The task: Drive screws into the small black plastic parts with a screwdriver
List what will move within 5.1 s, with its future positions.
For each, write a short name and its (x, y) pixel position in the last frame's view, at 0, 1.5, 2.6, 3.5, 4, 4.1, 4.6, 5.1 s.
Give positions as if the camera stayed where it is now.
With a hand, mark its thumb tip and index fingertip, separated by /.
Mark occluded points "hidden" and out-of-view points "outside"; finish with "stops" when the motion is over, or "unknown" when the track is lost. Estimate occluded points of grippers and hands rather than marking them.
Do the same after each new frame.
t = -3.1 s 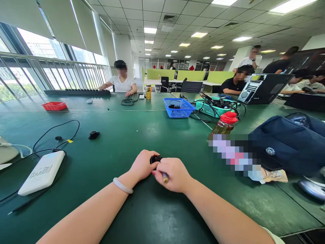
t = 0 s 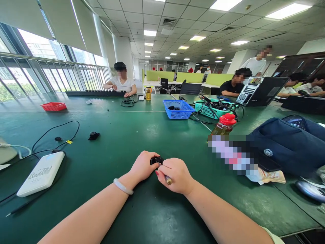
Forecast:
small screwdriver: (166, 178) (170, 163) (170, 161) (167, 156) (168, 154) (168, 153) (169, 153) (166, 155)
right hand: (158, 170)/(164, 178) (164, 157)/(165, 168) (165, 156)/(167, 167) (166, 156)/(163, 154) (170, 151)/(167, 148) (171, 151)/(168, 146) (172, 152)/(168, 147) (169, 154)/(164, 154)

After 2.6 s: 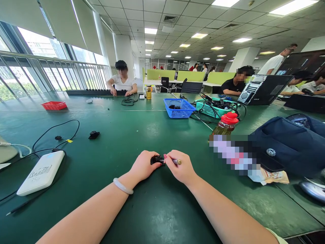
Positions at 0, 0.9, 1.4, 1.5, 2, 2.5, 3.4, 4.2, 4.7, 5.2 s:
small screwdriver: (171, 161) (168, 155) (169, 153) (169, 152) (170, 153) (167, 155) (170, 152) (166, 152) (162, 152) (160, 142)
black plastic part: (156, 160) (156, 159) (157, 159) (156, 159) (156, 160) (156, 159) (156, 159) (152, 155) (150, 152) (150, 152)
left hand: (160, 163)/(161, 160) (159, 163)/(160, 159) (160, 163)/(160, 159) (159, 162)/(159, 159) (160, 163)/(159, 159) (160, 162)/(160, 158) (160, 162)/(159, 159) (155, 157)/(155, 153) (153, 155)/(153, 150) (154, 154)/(153, 149)
right hand: (166, 156)/(167, 166) (167, 156)/(164, 153) (171, 151)/(168, 147) (172, 151)/(169, 146) (173, 152)/(169, 147) (170, 154)/(164, 153) (168, 152)/(169, 149) (169, 151)/(164, 150) (168, 155)/(159, 150) (162, 140)/(158, 136)

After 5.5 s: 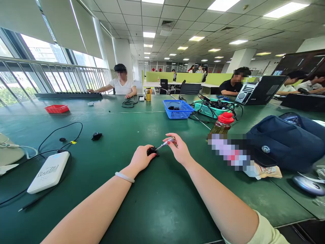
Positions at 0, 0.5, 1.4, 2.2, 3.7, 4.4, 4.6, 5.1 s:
right hand: (167, 142)/(165, 137) (161, 148)/(160, 146) (165, 148)/(158, 139) (164, 148)/(158, 141) (168, 143)/(168, 139) (165, 146)/(162, 138) (163, 148)/(158, 139) (165, 145)/(161, 138)

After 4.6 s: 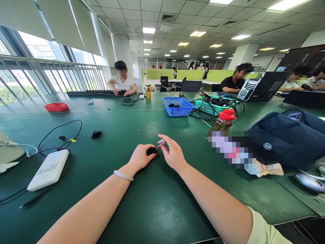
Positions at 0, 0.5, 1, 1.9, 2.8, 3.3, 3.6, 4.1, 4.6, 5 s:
right hand: (163, 145)/(158, 136) (165, 142)/(160, 136) (168, 141)/(164, 135) (165, 141)/(164, 135) (165, 143)/(162, 138) (160, 146)/(152, 138) (160, 144)/(155, 138) (161, 146)/(153, 140) (157, 147)/(152, 143) (165, 142)/(160, 138)

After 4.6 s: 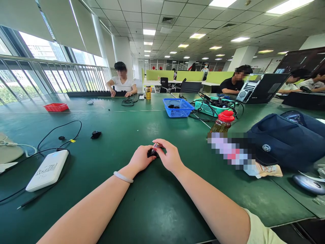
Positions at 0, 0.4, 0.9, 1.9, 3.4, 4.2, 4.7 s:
small screwdriver: (156, 146) (161, 144) (161, 144) (175, 139) (162, 145) stops
black plastic part: (151, 153) (152, 153) (152, 153) (152, 151) (109, 144) (102, 145) (97, 146)
left hand: (154, 157)/(155, 152) (154, 156)/(156, 151) (155, 157)/(157, 150) (141, 144)/(144, 139) (108, 145)/(111, 142) (99, 138)/(103, 136) (89, 141)/(91, 138)
right hand: (157, 147)/(152, 143) (165, 143)/(160, 138) (159, 143)/(159, 140) (178, 137)/(175, 130) (165, 143)/(162, 138) stops

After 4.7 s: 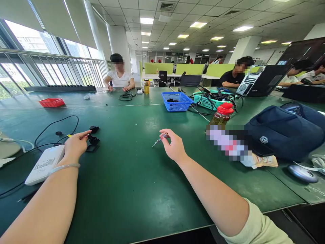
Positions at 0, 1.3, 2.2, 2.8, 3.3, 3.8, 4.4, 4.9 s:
smaller black plastic piece: (91, 148) (94, 147) (85, 134) (86, 134) (91, 137) hidden hidden hidden
left hand: (87, 136)/(89, 133) (93, 136)/(94, 133) (88, 134)/(88, 131) (90, 136)/(86, 129) (91, 138)/(95, 132) (94, 138)/(96, 135) (101, 143)/(87, 140) (94, 149)/(87, 139)

